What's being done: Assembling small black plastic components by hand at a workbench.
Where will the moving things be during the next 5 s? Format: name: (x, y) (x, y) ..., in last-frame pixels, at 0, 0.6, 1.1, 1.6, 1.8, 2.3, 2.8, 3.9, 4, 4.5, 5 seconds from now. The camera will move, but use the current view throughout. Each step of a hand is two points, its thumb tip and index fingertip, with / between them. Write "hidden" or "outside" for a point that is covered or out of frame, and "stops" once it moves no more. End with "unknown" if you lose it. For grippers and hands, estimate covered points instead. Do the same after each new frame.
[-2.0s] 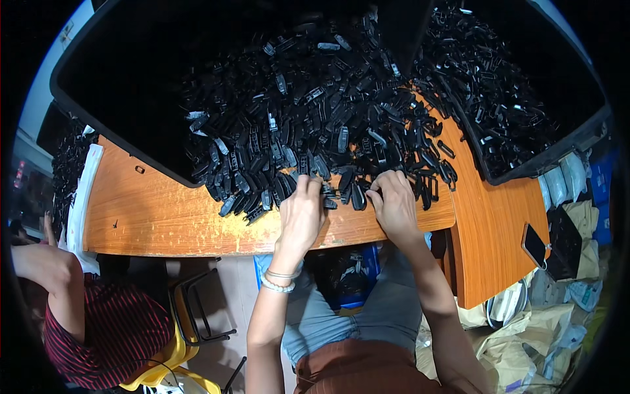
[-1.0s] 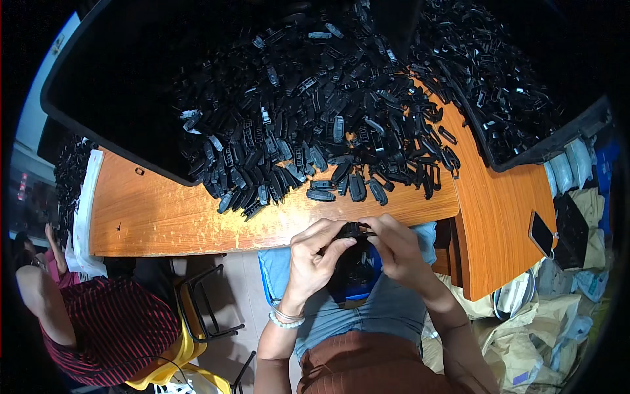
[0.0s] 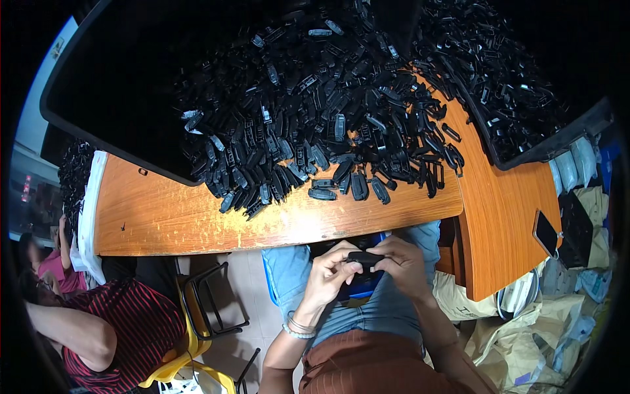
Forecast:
black plastic clip body: (322, 194) (325, 198) (331, 209) (317, 210) (326, 235) (340, 252) (347, 263) hidden hidden hidden hidden
black plastic clip frame: hidden hidden hidden (401, 201) (367, 230) (357, 251) (359, 264) hidden hidden hidden hidden
black plastic clip body: (380, 190) (380, 190) (380, 190) (380, 190) (380, 190) (380, 190) (380, 190) (380, 190) (380, 190) (363, 208) (345, 227)
left hand: (360, 264)/(363, 261) (329, 210)/(319, 197) (351, 213)/(333, 216) (333, 211)/(328, 217) (337, 241)/(330, 223) (346, 258)/(346, 242) (348, 264)/(351, 258) (341, 267)/(341, 264) (337, 253)/(337, 248) (367, 218)/(372, 204) (351, 233)/(347, 207)
right hand: (374, 263)/(369, 250) (391, 213)/(387, 209) (392, 189)/(394, 187) (405, 203)/(402, 189) (375, 233)/(365, 219) (361, 258)/(352, 242) (362, 271)/(357, 253) (379, 263)/(370, 259) (391, 246)/(385, 243) (375, 149)/(380, 137) (379, 204)/(377, 184)

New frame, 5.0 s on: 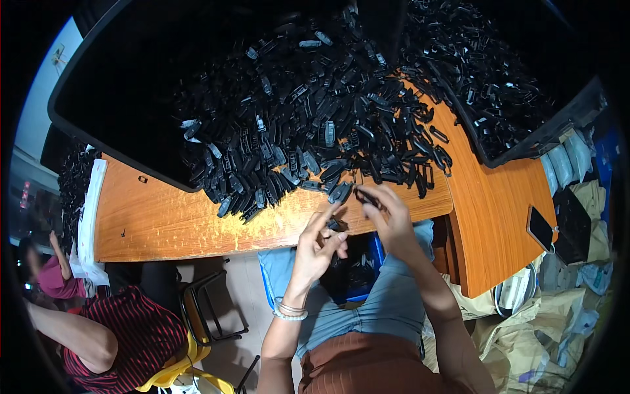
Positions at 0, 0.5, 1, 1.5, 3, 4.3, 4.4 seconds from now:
black plastic clip body: (335, 226) (343, 246) (345, 259) hidden hidden hidden hidden
black plastic clip frame: (367, 198) (359, 247) (357, 262) hidden hidden hidden hidden
black plastic clip body: (312, 185) (312, 185) (312, 185) hidden (339, 223) hidden hidden
black plastic clip body: (341, 193) (341, 193) (341, 193) (341, 193) (341, 193) (324, 225) (325, 226)
black plastic clip frame: hidden hidden hidden hidden (356, 179) (371, 199) (369, 202)
left hand: (343, 233)/(338, 208) (343, 256)/(343, 241) (347, 263)/(350, 251) (317, 202)/(314, 189) (340, 233)/(341, 219) (332, 235)/(329, 219) (333, 236)/(331, 221)
right hand: (368, 204)/(366, 185) (363, 256)/(353, 234) (360, 268)/(355, 252) (366, 186)/(369, 183) (355, 238)/(346, 214) (373, 211)/(368, 199) (373, 214)/(366, 202)

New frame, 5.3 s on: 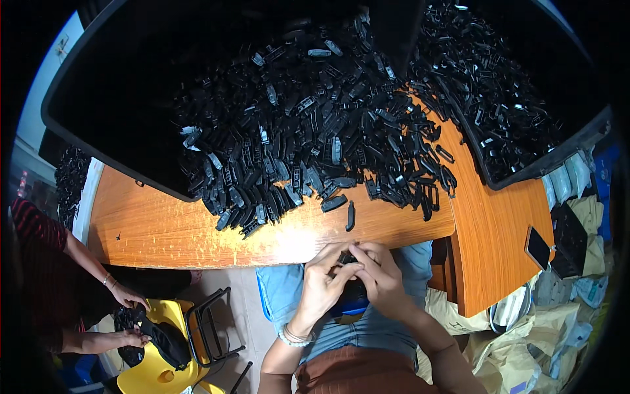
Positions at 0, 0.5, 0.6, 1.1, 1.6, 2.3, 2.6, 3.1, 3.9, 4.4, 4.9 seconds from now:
black plastic clip body: (350, 217) (350, 217) (350, 217) (325, 230) (334, 249) (345, 279) hidden hidden hidden hidden hidden
black plastic clip frame: hidden hidden hidden (354, 229) (350, 248) (355, 282) hidden hidden hidden hidden hidden
black plastic clip body: (334, 203) (334, 203) (334, 203) (334, 203) (334, 203) (334, 203) (335, 197) (350, 246) (355, 255) hidden hidden
black plastic clip frame: hidden hidden hidden hidden hidden hidden (388, 199) (379, 235) (358, 258) hidden hidden
black plastic clip frame: hidden hidden hidden hidden hidden hidden hidden (393, 200) (393, 200) (393, 200) (389, 215)
left hand: (353, 262)/(353, 247) (343, 266)/(347, 256) (338, 234)/(339, 222) (326, 234)/(327, 223) (337, 258)/(338, 244) (337, 281)/(345, 271) (331, 213)/(328, 200) (343, 253)/(347, 237) (356, 260)/(355, 244) (352, 260)/(356, 243) (342, 210)/(342, 197)
right hand: (356, 272)/(353, 249) (366, 269)/(360, 262) (361, 242)/(360, 238) (358, 233)/(356, 221) (354, 258)/(344, 238) (363, 280)/(355, 271) (392, 210)/(392, 204) (374, 245)/(375, 218) (364, 265)/(361, 242) (376, 274)/(370, 270) (388, 218)/(395, 214)

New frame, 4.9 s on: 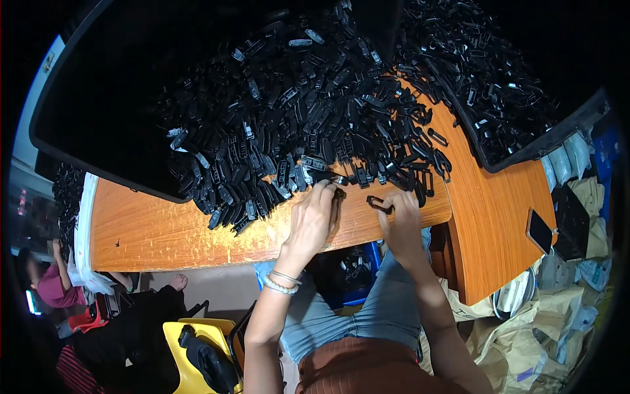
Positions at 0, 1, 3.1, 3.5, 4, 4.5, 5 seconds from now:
black plastic clip body: (339, 195) (332, 240) hidden hidden hidden hidden hidden
black plastic clip frame: (379, 204) (345, 238) hidden hidden hidden hidden hidden
black plastic clip body: hidden (319, 210) (321, 249) (320, 256) (326, 256) (338, 266) hidden
black plastic clip frame: hidden hidden (341, 242) (340, 252) (341, 257) (350, 267) hidden
left hand: (332, 201)/(331, 189) (332, 250)/(329, 235) (328, 255)/(324, 240) (326, 266)/(322, 252) (333, 266)/(331, 246) (340, 272)/(343, 257) (343, 272)/(346, 259)
right hand: (380, 207)/(387, 203) (354, 245)/(344, 227) (345, 244)/(335, 215) (349, 257)/(336, 241) (347, 265)/(338, 244) (359, 273)/(348, 264) (373, 275)/(366, 270)

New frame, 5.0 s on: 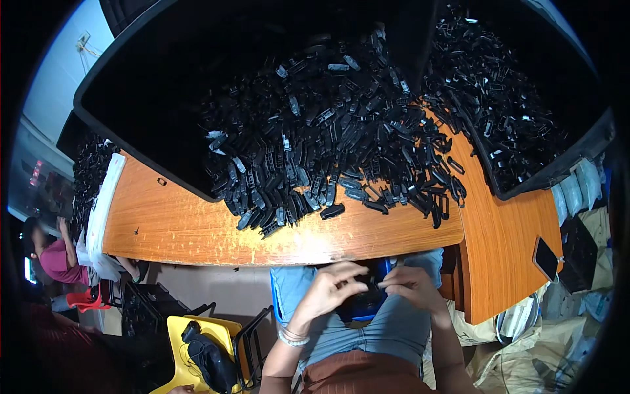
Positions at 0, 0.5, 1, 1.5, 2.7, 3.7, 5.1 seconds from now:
black plastic clip body: (332, 211) (338, 217) (346, 246) (348, 252) hidden hidden hidden
black plastic clip frame: (375, 206) (373, 213) (367, 235) (359, 253) hidden hidden hidden
black plastic clip body: hidden hidden hidden hidden hidden (345, 242) (373, 261)
black plastic clip frame: hidden hidden hidden hidden hidden (369, 240) (382, 260)
left hand: (361, 283)/(365, 271) (332, 223)/(332, 211) (348, 254)/(352, 244) (351, 259)/(351, 246) (332, 210)/(327, 204) (347, 252)/(343, 237) (377, 269)/(372, 253)
right hand: (387, 288)/(382, 283) (376, 220)/(380, 209) (366, 246)/(370, 239) (362, 264)/(357, 244) (382, 230)/(379, 229) (369, 251)/(360, 233) (389, 265)/(377, 257)

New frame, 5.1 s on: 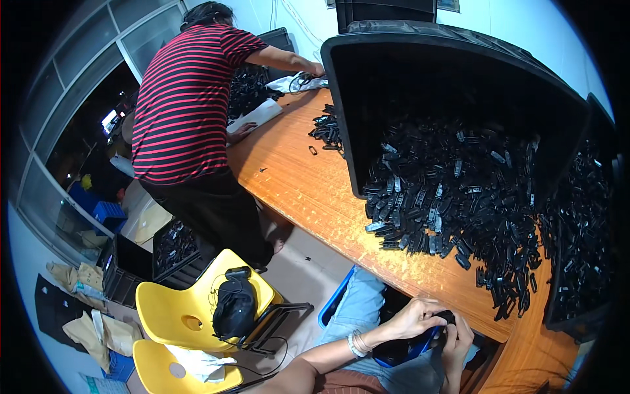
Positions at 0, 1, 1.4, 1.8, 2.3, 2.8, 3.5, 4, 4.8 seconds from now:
black plastic clip body: hidden hidden hidden hidden hidden (450, 269) (437, 301) (441, 312) hidden
black plastic clip frame: hidden hidden hidden hidden hidden hidden (463, 309) (448, 319) hidden
left hand: (444, 322)/(447, 310) (415, 311)/(422, 303) (381, 239)/(381, 227) (389, 244)/(383, 230) (449, 265)/(460, 254) (443, 272)/(448, 263) (432, 307)/(439, 296) (438, 315)/(444, 306) (441, 299)/(445, 295)
right hand: (451, 326)/(448, 315) (437, 340)/(433, 333) (506, 297)/(509, 294) (483, 284)/(489, 277) (519, 308)/(529, 305) (514, 301)/(519, 295) (466, 314)/(475, 300) (446, 328)/(455, 309) (460, 327)/(457, 324)

